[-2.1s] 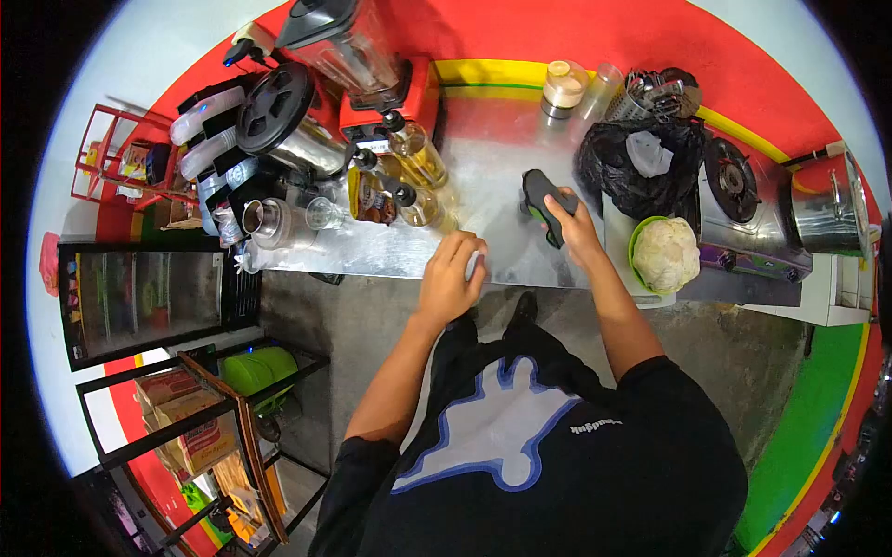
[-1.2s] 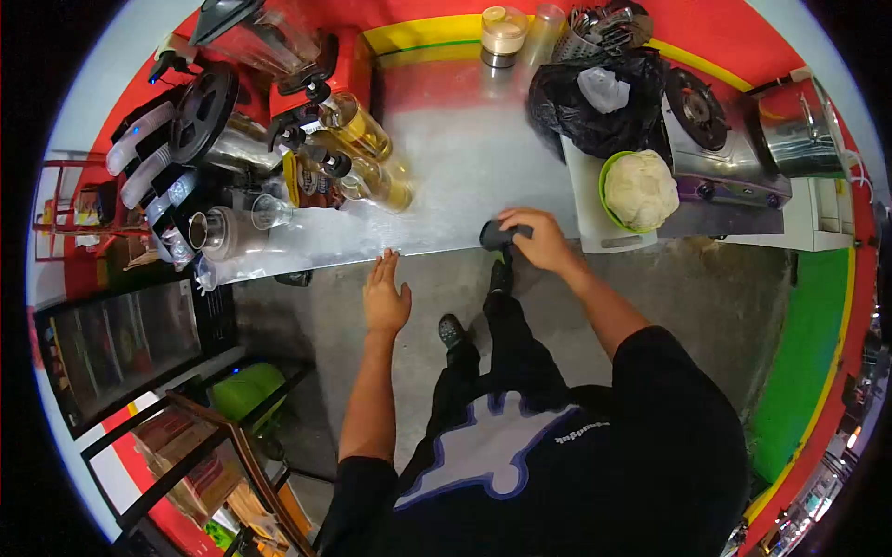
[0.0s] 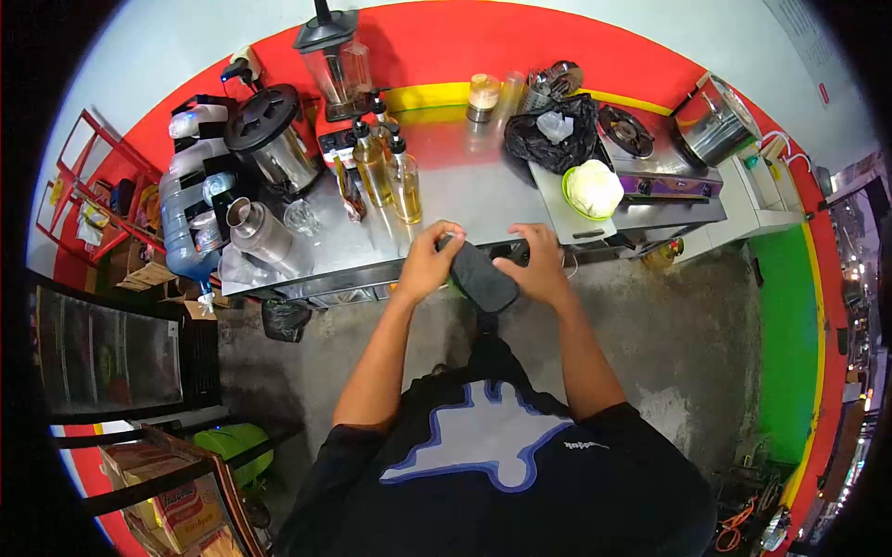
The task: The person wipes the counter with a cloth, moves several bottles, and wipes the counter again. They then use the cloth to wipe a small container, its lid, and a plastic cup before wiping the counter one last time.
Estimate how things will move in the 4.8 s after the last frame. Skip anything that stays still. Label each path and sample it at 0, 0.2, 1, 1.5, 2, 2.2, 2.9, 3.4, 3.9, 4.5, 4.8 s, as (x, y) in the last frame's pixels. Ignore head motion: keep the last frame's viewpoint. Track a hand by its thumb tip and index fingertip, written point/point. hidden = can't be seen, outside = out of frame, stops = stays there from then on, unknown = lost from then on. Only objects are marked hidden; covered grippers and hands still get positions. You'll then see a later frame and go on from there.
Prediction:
dark grey and green cloth: (482, 276) (462, 261) (502, 201) (475, 160) (448, 156) (430, 136) (449, 136) (454, 151) (434, 133) (472, 148) (438, 130)
left hand: (462, 233)/(461, 232) (479, 237)/(478, 227) (458, 205)/(446, 194) (458, 196)/(461, 182) (452, 205)/(435, 181) stops
right hand: (498, 256)/(516, 230) (471, 261)/(479, 247) (534, 155)/(529, 155) (524, 199)/(517, 195) (430, 166)/(416, 152) (409, 139)/(401, 126) (424, 133)/(431, 118) (442, 167)/(441, 144) (402, 132)/(412, 114) (451, 150)/(462, 131) (413, 134)/(418, 111)

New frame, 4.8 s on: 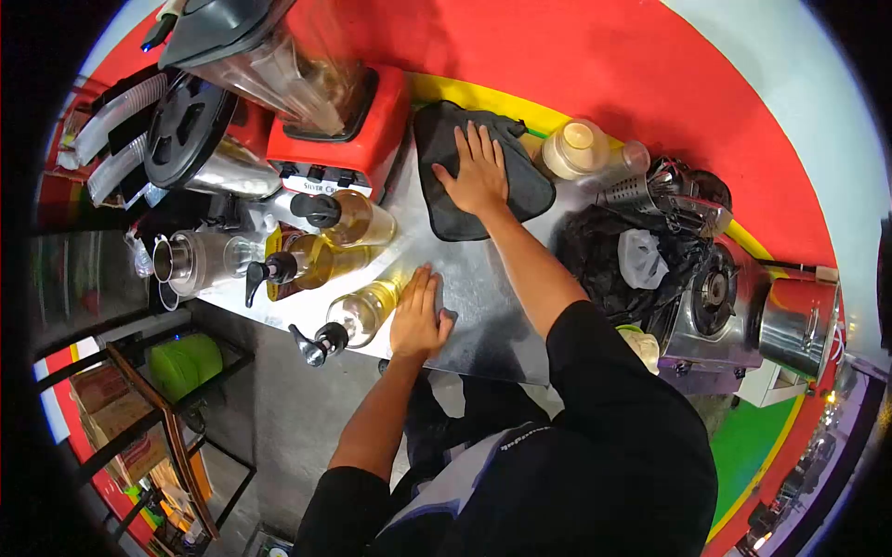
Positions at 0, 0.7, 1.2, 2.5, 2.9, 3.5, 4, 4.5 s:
dark grey and green cloth: (478, 170) (452, 166) (497, 250) (506, 251) (448, 170) (485, 171) (456, 202) (497, 223)
right hand: (436, 162)/(461, 122) (405, 154)/(432, 115) (467, 269)/(483, 232) (465, 239)/(488, 202) (393, 172)/(406, 133) (438, 157)/(466, 121) (428, 225)/(433, 187) (458, 206)/(483, 170)

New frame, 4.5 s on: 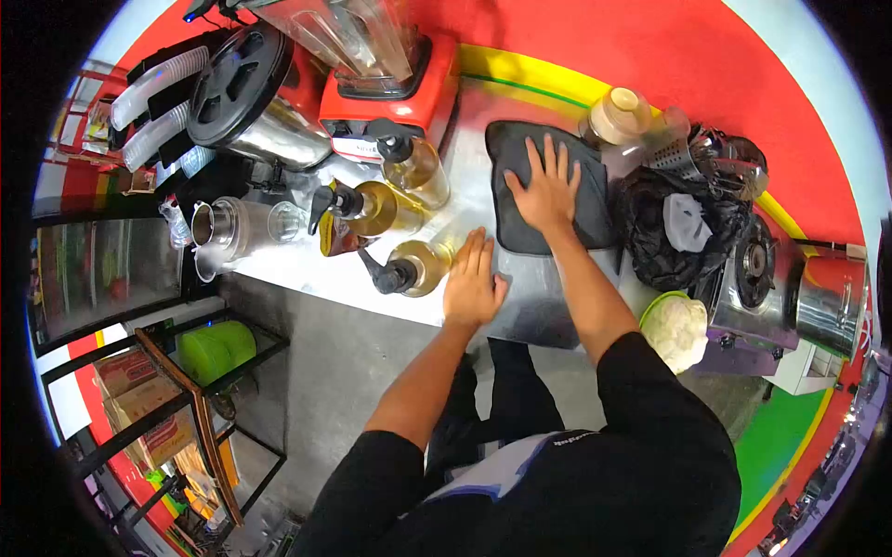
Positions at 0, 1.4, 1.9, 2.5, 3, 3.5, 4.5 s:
dark grey and green cloth: (549, 187) (520, 130) (548, 207) (568, 252) stops
glass pump bottle of yellow syrup: (415, 267) (415, 267) (415, 267) (415, 267) (422, 267) (505, 255) (574, 85)
left hand: (497, 273)/(488, 236) (498, 273)/(488, 236) (498, 275)/(492, 242) (420, 297)/(423, 280) (434, 283)/(420, 236) (501, 286)/(515, 226) (547, 106)/(556, 62)
right hand: (510, 171)/(532, 137) (464, 124)/(493, 86) (509, 221)/(535, 183) (451, 281)/(461, 229) (405, 284)/(428, 266) (514, 276)/(528, 246) (606, 53)/(606, 43)

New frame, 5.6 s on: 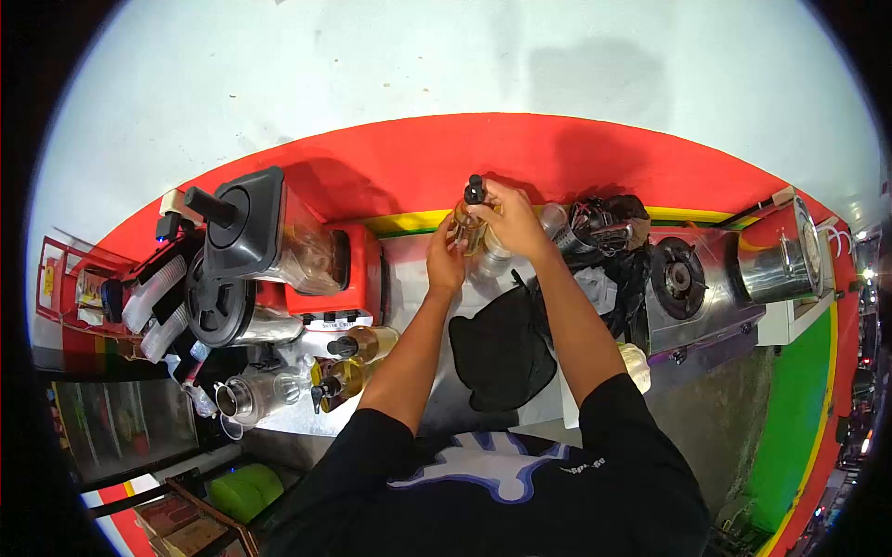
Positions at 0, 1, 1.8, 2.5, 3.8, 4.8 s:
glass pump bottle of yellow syrup: (369, 344) (369, 344) (376, 346) (432, 256) (431, 224) (438, 220)
left hand: (462, 241)/(452, 212) (438, 368)/(432, 339) (418, 365)/(400, 352) (449, 267)/(421, 231) (444, 237)/(430, 190) (342, 433)/(338, 420)
right hand: (473, 203)/(474, 193) (369, 375)/(366, 341) (369, 343)/(379, 331) (436, 255)/(444, 232) (463, 283)/(463, 260) (405, 383)/(401, 357)

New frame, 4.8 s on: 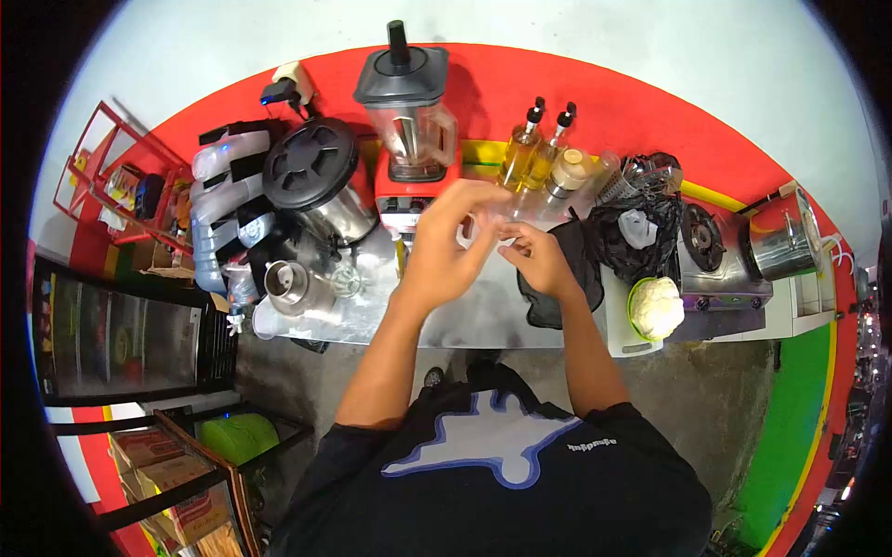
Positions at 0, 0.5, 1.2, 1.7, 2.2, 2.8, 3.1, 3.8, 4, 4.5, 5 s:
glass pump bottle of yellow syrup: hidden (434, 265) (498, 212) (495, 165) (490, 153) stops
brown spouted pouch: (401, 256) (401, 256) (401, 256) (401, 256) (401, 256) (401, 256) (401, 256) (401, 256) (400, 267) (407, 266) (483, 254)
left hand: (494, 220)/(503, 194) (420, 265)/(417, 234) (503, 228)/(498, 182) (498, 168)/(499, 133) (496, 154)/(491, 121) (502, 148)/(497, 118) (497, 150)/(487, 110) (406, 229)/(399, 210) (390, 271)/(385, 254) (406, 286)/(409, 263) (459, 248)/(461, 219)
right hand: (503, 247)/(501, 226) (428, 240)/(438, 221) (503, 189)/(513, 185) (503, 142)/(504, 128) (523, 158)/(521, 141) (539, 185)/(535, 179) (535, 187)/(532, 182) (447, 234)/(443, 225) (401, 254)/(412, 255) (411, 259)/(420, 260) (484, 229)/(489, 236)

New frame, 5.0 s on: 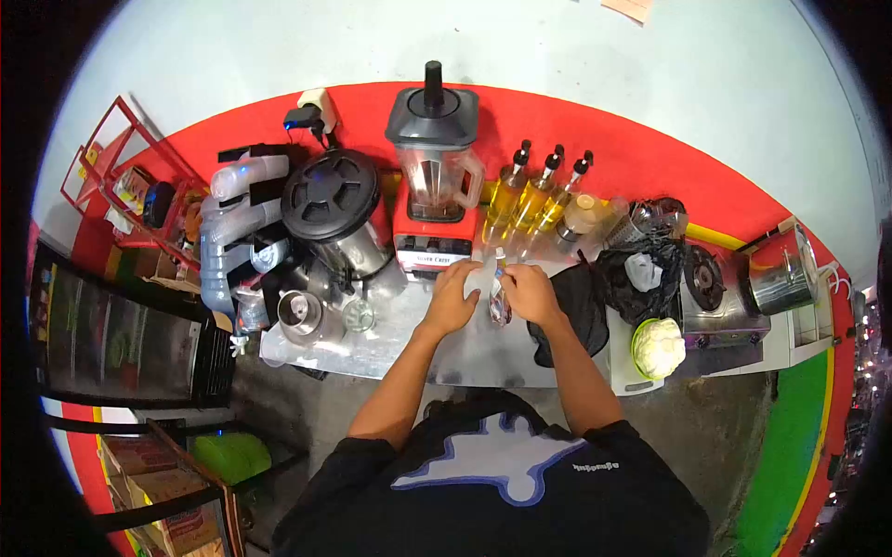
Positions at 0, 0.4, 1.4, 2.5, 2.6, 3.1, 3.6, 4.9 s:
brown spouted pouch: (499, 297) (490, 230) (488, 188) (487, 212) stops
small clear container with cream lid: (583, 210) (583, 210) (583, 210) (583, 210) (583, 210) (583, 210) (581, 209) (526, 254)
left hand: (475, 290)/(479, 262) (470, 261)/(474, 221) (465, 256)/(471, 218) (467, 261)/(474, 217) (467, 261)/(474, 218) (542, 243)/(548, 219) (566, 242)/(564, 221) (519, 274)/(512, 247)
right hand: (502, 273)/(505, 280) (496, 214)/(497, 225) (486, 180)/(485, 181) (482, 225)/(488, 212) (482, 235)/(490, 212) (583, 230)/(601, 217) (580, 218)/(595, 180) (526, 260)/(538, 226)

